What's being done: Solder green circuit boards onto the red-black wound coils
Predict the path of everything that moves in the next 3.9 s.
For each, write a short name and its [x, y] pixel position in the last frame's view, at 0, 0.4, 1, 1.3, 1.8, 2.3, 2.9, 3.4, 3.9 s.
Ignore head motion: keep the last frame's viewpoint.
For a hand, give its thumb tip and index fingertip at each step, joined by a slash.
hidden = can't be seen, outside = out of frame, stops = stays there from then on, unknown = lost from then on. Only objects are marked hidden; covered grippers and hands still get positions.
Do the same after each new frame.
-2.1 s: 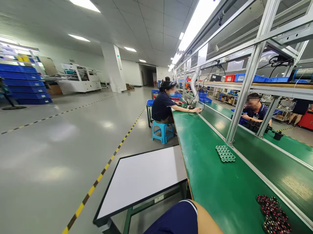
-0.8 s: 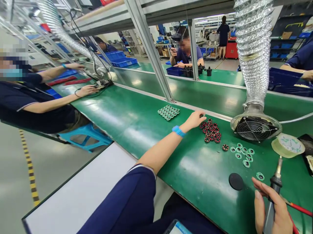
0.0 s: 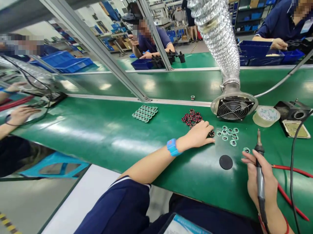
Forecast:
soldering iron: [260, 166] [246, 164] [240, 163] [251, 159] [246, 158] [241, 159] [237, 161] [261, 149] [251, 152]
copper-and-black wound coil: [211, 134] [228, 164] [228, 166] [234, 161] [231, 162] [228, 162] [225, 160] [227, 160] [222, 158]
round green circuit board: [246, 151] [246, 151] [246, 151] [246, 151] [246, 151] [246, 151] [246, 151] [246, 151] [237, 155]
left hand: [214, 139]/[212, 131] [229, 167]/[233, 161] [228, 165]/[221, 167] [226, 157]/[222, 158] [223, 151]/[221, 154] [223, 153]/[219, 156] [215, 144]/[214, 148] [226, 165]/[232, 160] [228, 163]/[230, 156]
right hand: [247, 166]/[252, 152] [230, 170]/[237, 153] [227, 171]/[230, 158] [231, 168]/[242, 154] [228, 170]/[236, 155] [228, 169]/[230, 155] [226, 166]/[229, 153] [248, 157]/[251, 144] [237, 160]/[241, 145]

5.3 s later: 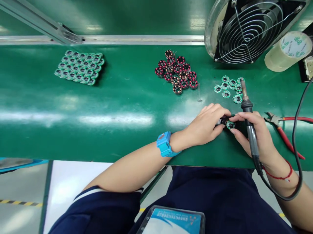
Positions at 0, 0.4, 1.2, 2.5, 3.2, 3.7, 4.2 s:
soldering iron: [249, 120] [246, 118] [249, 116] hidden [259, 142] [255, 129] [244, 123]
copper-and-black wound coil: [224, 122] [228, 126] [228, 127] stops
left hand: [221, 125]/[230, 119] [226, 121]/[227, 124] [227, 122]/[229, 124] [223, 122]/[225, 125] [223, 121]/[225, 124] [223, 121]/[225, 124] [224, 126]/[226, 126]

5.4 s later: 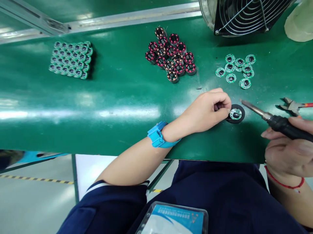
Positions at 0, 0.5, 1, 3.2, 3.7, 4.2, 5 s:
soldering iron: hidden hidden [286, 113] hidden hidden [289, 114] [270, 112]
round green circuit board: [236, 114] [234, 114] [234, 115] [237, 112] [236, 112] [235, 113] [246, 117]
left hand: [225, 110]/[228, 115] [225, 110]/[228, 114] [224, 110]/[227, 115] [224, 111]/[228, 116] [223, 111]/[227, 116] [223, 112]/[227, 116] [237, 118]/[242, 114]

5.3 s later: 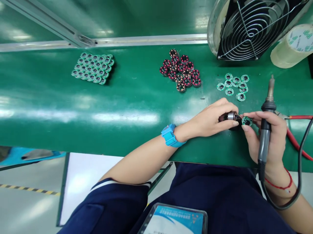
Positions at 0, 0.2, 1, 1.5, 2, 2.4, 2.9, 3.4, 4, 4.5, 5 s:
soldering iron: [267, 122] [263, 125] [248, 127] [297, 93] outside outside [289, 108] [284, 114] [261, 116] [266, 117] [265, 114]
copper-and-black wound coil: [234, 118] [234, 118] [234, 118] [186, 37] [200, 20] [186, 5] stops
round green circuit board: [247, 121] [242, 125] [239, 115] [190, 18] [205, 7] [186, 1] stops
red-and-black wound coil: [196, 82] [196, 82] [196, 82] hidden hidden hidden [213, 89] [250, 117] [239, 121] [241, 121] [243, 119]
left hand: [236, 124]/[238, 119] [235, 123]/[244, 115] [236, 119]/[239, 112] [191, 40]/[190, 33] [205, 14]/[199, 13] [186, 67]/[189, 60] [214, 97]/[213, 94] [249, 124]/[240, 119] [235, 107]/[228, 112] [234, 115]/[229, 120] [221, 97]/[214, 102]
right hand: [241, 130]/[254, 114] [240, 133]/[249, 119] [236, 128]/[237, 113] [286, 84]/[296, 67] [312, 83]/outside [307, 89]/outside [268, 107]/[271, 90] [248, 126]/[268, 103] [233, 128]/[242, 112] [234, 128]/[247, 112] [237, 126]/[250, 106]

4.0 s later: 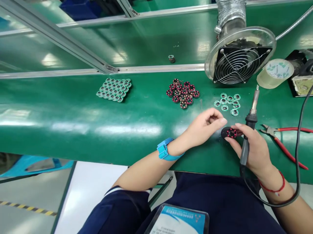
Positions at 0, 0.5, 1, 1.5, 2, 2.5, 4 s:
soldering iron: [249, 129] [253, 129] [253, 127] [251, 127] [257, 128] [262, 127] [246, 126]
round green circuit board: [217, 103] [217, 103] [217, 103] [218, 103] [228, 121] [242, 129] [230, 131]
left hand: [227, 122]/[222, 125] [228, 128]/[224, 132] [215, 114]/[211, 117] [216, 110]/[217, 108] [229, 118]/[229, 116] [225, 136]/[234, 126] [225, 131]/[228, 133]
right hand: [228, 139]/[234, 125] [229, 139]/[237, 125] [231, 138]/[240, 121] [234, 136]/[241, 120] [238, 137]/[246, 122] [240, 136]/[253, 121] [229, 136]/[234, 121]

